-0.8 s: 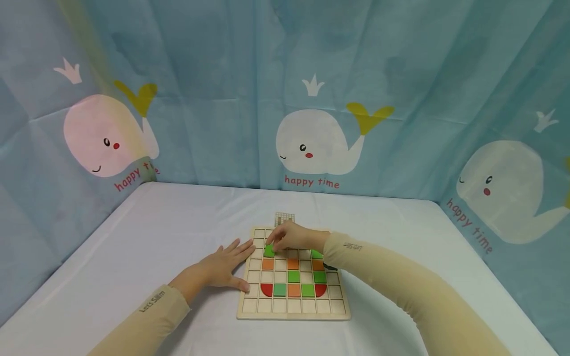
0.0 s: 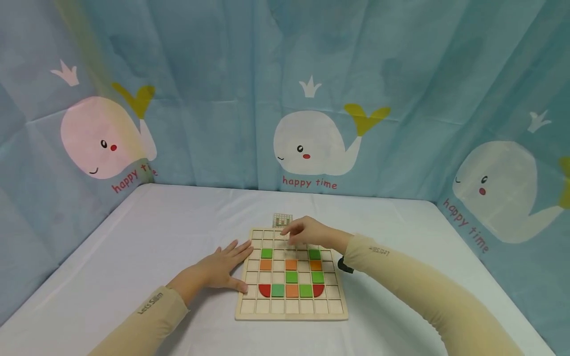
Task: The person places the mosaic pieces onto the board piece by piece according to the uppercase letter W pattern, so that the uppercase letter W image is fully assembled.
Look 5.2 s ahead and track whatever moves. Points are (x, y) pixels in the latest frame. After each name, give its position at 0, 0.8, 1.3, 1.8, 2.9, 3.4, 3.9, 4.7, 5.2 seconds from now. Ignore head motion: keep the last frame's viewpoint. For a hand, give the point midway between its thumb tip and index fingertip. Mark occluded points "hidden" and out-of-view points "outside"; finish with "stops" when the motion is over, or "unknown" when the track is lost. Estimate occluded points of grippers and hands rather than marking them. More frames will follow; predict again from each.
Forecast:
green square mosaic tile: hidden (412, 287) (412, 287) (412, 287) (410, 281) (399, 265) (376, 256) (355, 252) (342, 251)
right hand: (279, 240) (345, 241) (386, 258) (412, 281) (410, 285) (397, 269) (373, 258) (352, 252) (339, 252)

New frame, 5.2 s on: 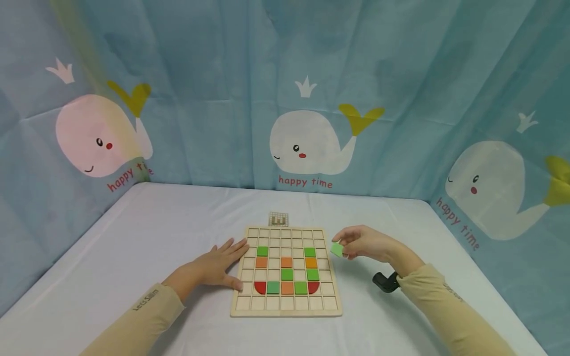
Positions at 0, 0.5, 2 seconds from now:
green square mosaic tile: (337, 249) (317, 252) (263, 274)
right hand: (334, 249) (312, 252) (258, 274)

